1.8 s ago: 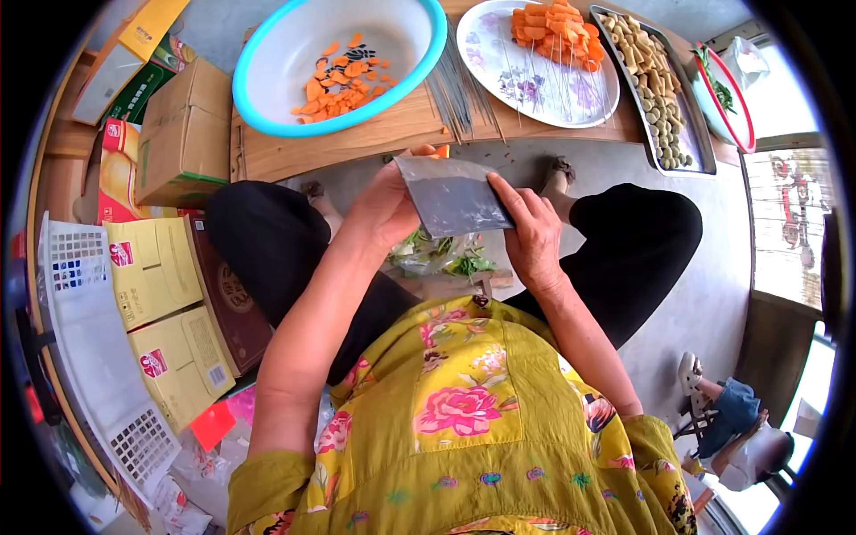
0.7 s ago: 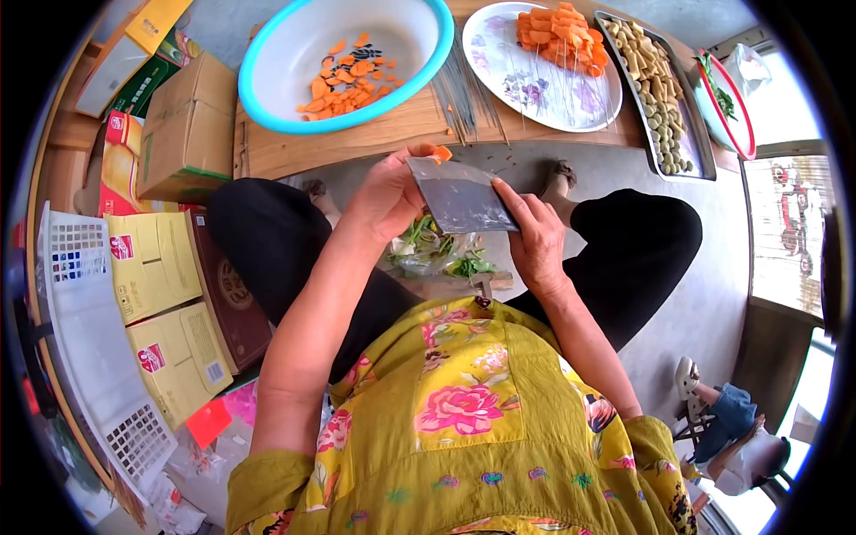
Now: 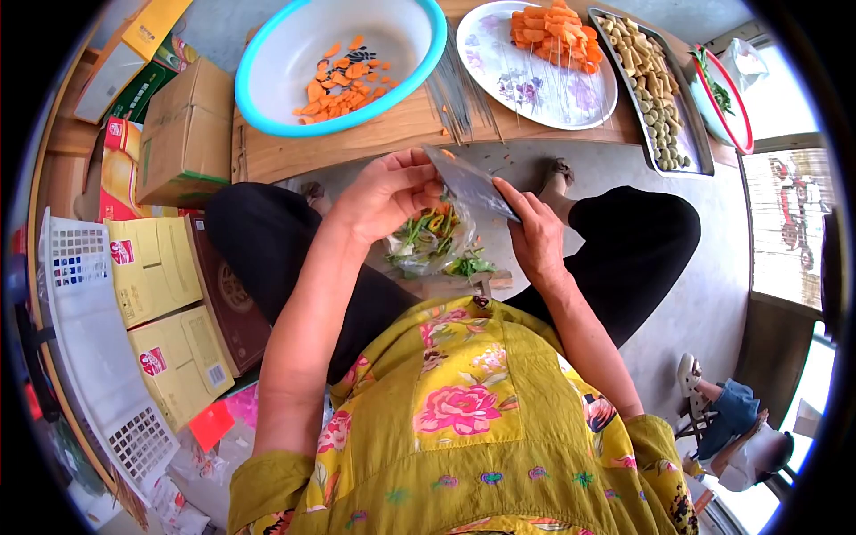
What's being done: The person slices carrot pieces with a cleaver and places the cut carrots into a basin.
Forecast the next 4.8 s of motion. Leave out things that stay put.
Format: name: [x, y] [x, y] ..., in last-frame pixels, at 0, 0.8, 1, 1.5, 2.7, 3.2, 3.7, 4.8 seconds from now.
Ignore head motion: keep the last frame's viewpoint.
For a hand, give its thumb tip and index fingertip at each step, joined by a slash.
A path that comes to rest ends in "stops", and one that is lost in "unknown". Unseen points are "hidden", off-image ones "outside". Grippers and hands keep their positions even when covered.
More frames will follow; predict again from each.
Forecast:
steel cleaver with wooden handle: [479, 187] [516, 167] [513, 162] [498, 160] [498, 157] [500, 155] [491, 151] [541, 145]
orange carrot piece: [382, 111] [315, 66] hidden hidden hidden hidden hidden hidden
left hand: [428, 163]/[441, 160] [312, 61]/[316, 52] [315, 74]/[320, 70] [351, 71]/[352, 65] [356, 58]/[362, 55] [342, 70]/[346, 68] [353, 75]/[348, 73] [486, 200]/[493, 183]
right hand: [518, 222]/[500, 181] [515, 208]/[510, 210] [510, 206]/[505, 212] [493, 205]/[485, 206] [491, 205]/[485, 204] [488, 202]/[483, 203] [482, 197]/[477, 203] [502, 183]/[512, 175]

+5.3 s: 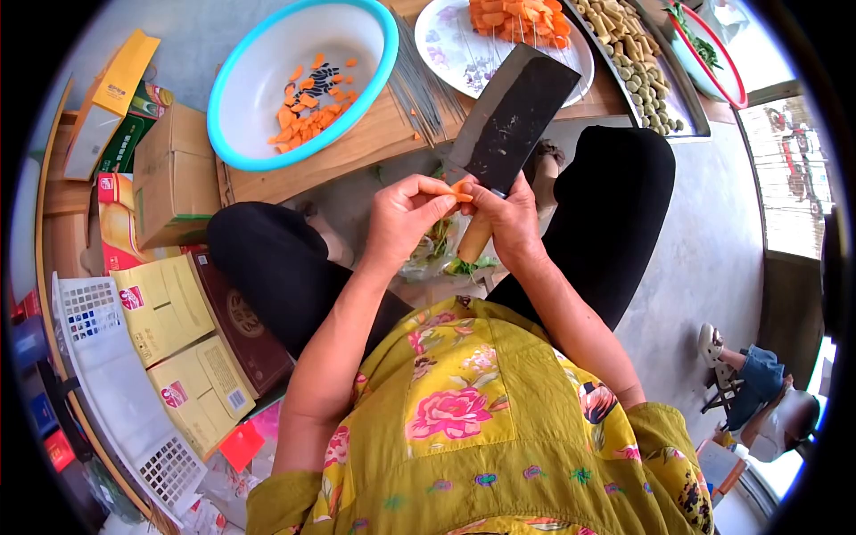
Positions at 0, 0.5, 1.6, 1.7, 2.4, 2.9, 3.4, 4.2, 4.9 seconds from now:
steel cleaver with wooden handle: [510, 131] [506, 129] [495, 134] [492, 127] [417, 219] [417, 217] [418, 218] [477, 167] [435, 215]
orange carrot piece: [460, 195] [453, 186] [441, 186] [429, 180] [403, 166] [402, 165] [403, 167] [406, 179] [406, 170]
left hand: [449, 202]/[451, 192] [441, 193]/[437, 185] [436, 193]/[442, 186] [422, 183]/[428, 177] [391, 166]/[405, 168] [381, 170]/[400, 166] [380, 168]/[405, 166] [396, 181]/[403, 176] [397, 177]/[413, 166]
right hand: [469, 184]/[478, 171] [456, 194]/[471, 173] [460, 191]/[470, 181] [463, 191]/[468, 179] [480, 215]/[450, 182] [481, 215]/[451, 180] [479, 215]/[452, 180] [497, 210]/[484, 176] [495, 217]/[468, 184]

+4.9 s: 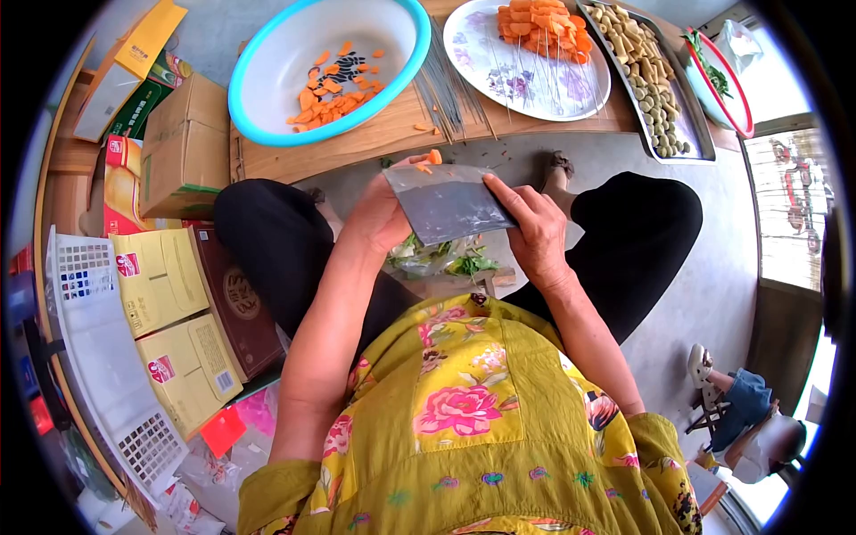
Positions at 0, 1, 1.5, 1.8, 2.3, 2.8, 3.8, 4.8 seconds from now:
steel cleaver with wooden handle: [455, 205] [474, 187] [499, 160] [500, 161] [493, 152] [486, 157] [520, 132] [512, 130]
orange carrot piece: [432, 158] [399, 138] [380, 127] [302, 52] hidden hidden hidden hidden
left hand: [423, 163]/[438, 156] [413, 167]/[433, 164] [369, 130]/[380, 122] [298, 50]/[303, 61] [289, 93]/[291, 88] [299, 104]/[300, 91] [453, 204]/[460, 194] [456, 197]/[449, 182]
right hand: [512, 213]/[491, 178] [519, 213]/[498, 178] [509, 211]/[503, 183] [509, 209]/[503, 186] [495, 201]/[489, 205] [490, 206]/[481, 202] [479, 181]/[488, 174] [469, 194]/[478, 179]

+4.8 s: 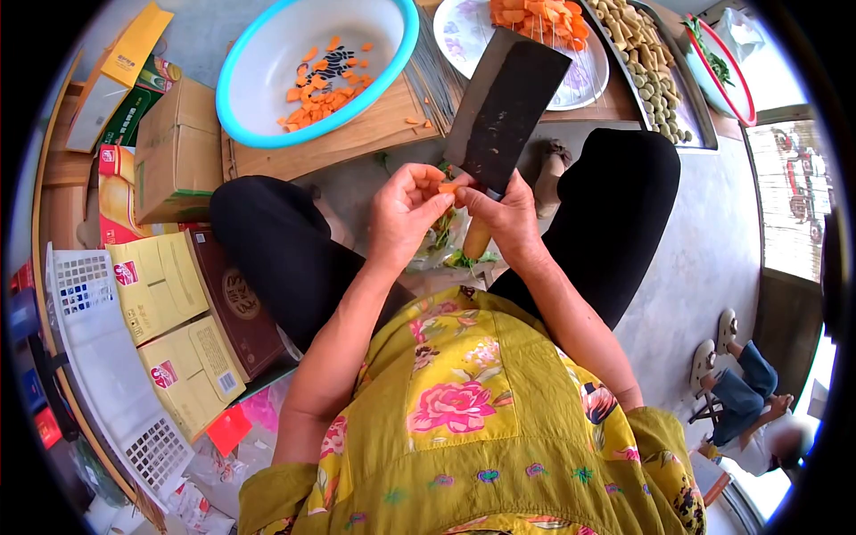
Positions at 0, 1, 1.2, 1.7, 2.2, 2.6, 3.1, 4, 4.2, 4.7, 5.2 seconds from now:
steel cleaver with wooden handle: [504, 123] [433, 187] [426, 200] [423, 199] [440, 196] [474, 162] [446, 200] [439, 211] [443, 211] [457, 184] [496, 152]
orange carrot piece: [449, 187] [412, 164] [404, 160] [404, 159] [411, 162] [406, 175] [399, 164] [408, 167] [409, 169] [401, 172] [393, 175]
left hand: [448, 194]/[440, 178] [388, 165]/[400, 156] [389, 170]/[405, 160] [385, 169]/[405, 155] [392, 171]/[406, 159] [398, 173]/[403, 169] [394, 171]/[404, 166] [394, 175]/[410, 166] [393, 176]/[409, 168] [392, 185]/[407, 176] [375, 174]/[384, 166]
right hand: [461, 191]/[470, 175] [483, 213]/[463, 173] [486, 215]/[463, 178] [485, 215]/[461, 177] [494, 213]/[468, 177] [502, 210]/[487, 175] [496, 219]/[471, 181] [497, 218]/[469, 184] [498, 216]/[470, 182] [507, 215]/[482, 179] [499, 205]/[493, 195]

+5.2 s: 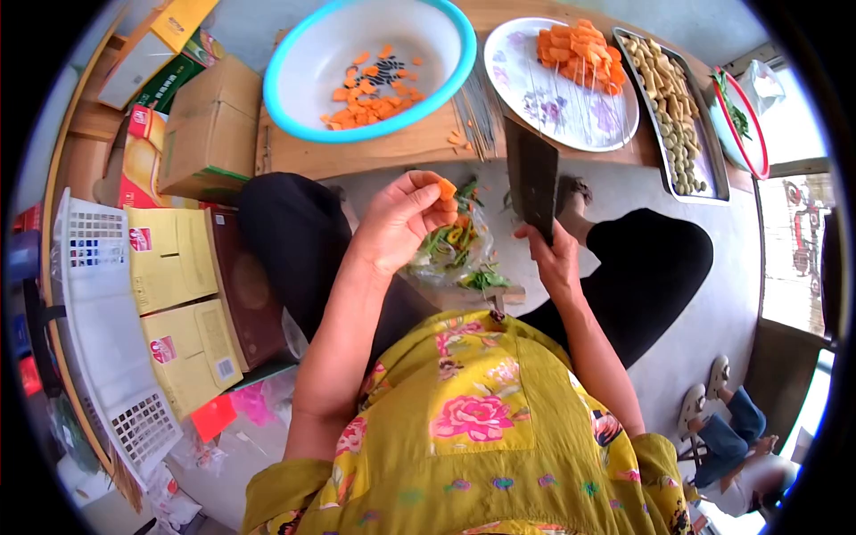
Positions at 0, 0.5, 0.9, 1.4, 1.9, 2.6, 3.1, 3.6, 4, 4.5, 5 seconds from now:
steel cleaver with wooden handle: [534, 183] [541, 179] [526, 175] [516, 173] [543, 160] [460, 144] [433, 130] [425, 125] [420, 122] [420, 115] [457, 91]
orange carrot piece: [445, 190] [348, 48] hidden hidden hidden hidden hidden hidden hidden hidden hidden
large orange carrot piece: hidden hidden hidden hidden [396, 74] [399, 86] [371, 82] [367, 79] [361, 80] [354, 80] [350, 91]
left hand: [430, 185]/[437, 180] [336, 44]/[338, 45] [328, 77]/[330, 77] [340, 97]/[335, 89] [388, 76]/[393, 73] [381, 93]/[390, 88] [353, 93]/[365, 86] [348, 90]/[360, 85] [342, 90]/[357, 84] [337, 92]/[348, 87] [342, 90]/[349, 80]
right hand: [530, 233]/[526, 222] [529, 222]/[521, 228] [514, 218]/[506, 224] [505, 218]/[498, 220] [519, 205]/[518, 215] [512, 183]/[493, 137] [489, 166]/[458, 120] [484, 165]/[455, 117] [478, 161]/[448, 115] [477, 151]/[445, 106] [488, 142]/[476, 112]

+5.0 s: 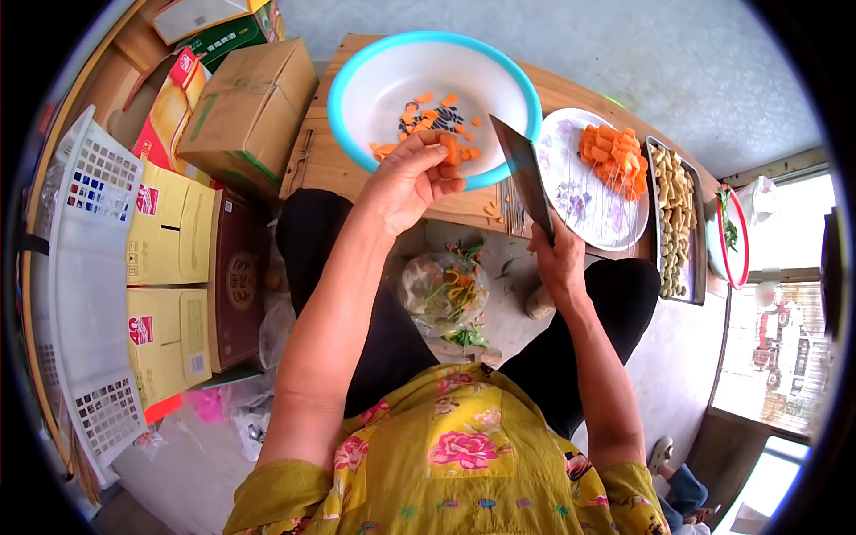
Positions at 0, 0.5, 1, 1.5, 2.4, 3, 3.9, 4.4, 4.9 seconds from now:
steel cleaver with wooden handle: [526, 178] [497, 222] [501, 220] [523, 226] [515, 256] [522, 249] [527, 249] [564, 244] [567, 239]
large orange carrot piece: [449, 150] [468, 165] [475, 169] [483, 194] [497, 196] [506, 197] [457, 124] [435, 95] hidden
left hand: [444, 147]/[450, 137] [460, 162]/[467, 160] [468, 166]/[471, 170] [477, 198]/[480, 194] [494, 191]/[491, 185] [500, 195]/[503, 194] [493, 198]/[499, 193] [435, 100]/[437, 94] [426, 128]/[429, 122]
right hand: [537, 232]/[535, 203] [541, 261]/[532, 217] [545, 262]/[535, 217] [552, 274]/[548, 232] [545, 298]/[546, 258] [556, 292]/[554, 251] [555, 294]/[556, 253] [557, 279]/[565, 252] [552, 280]/[552, 273]

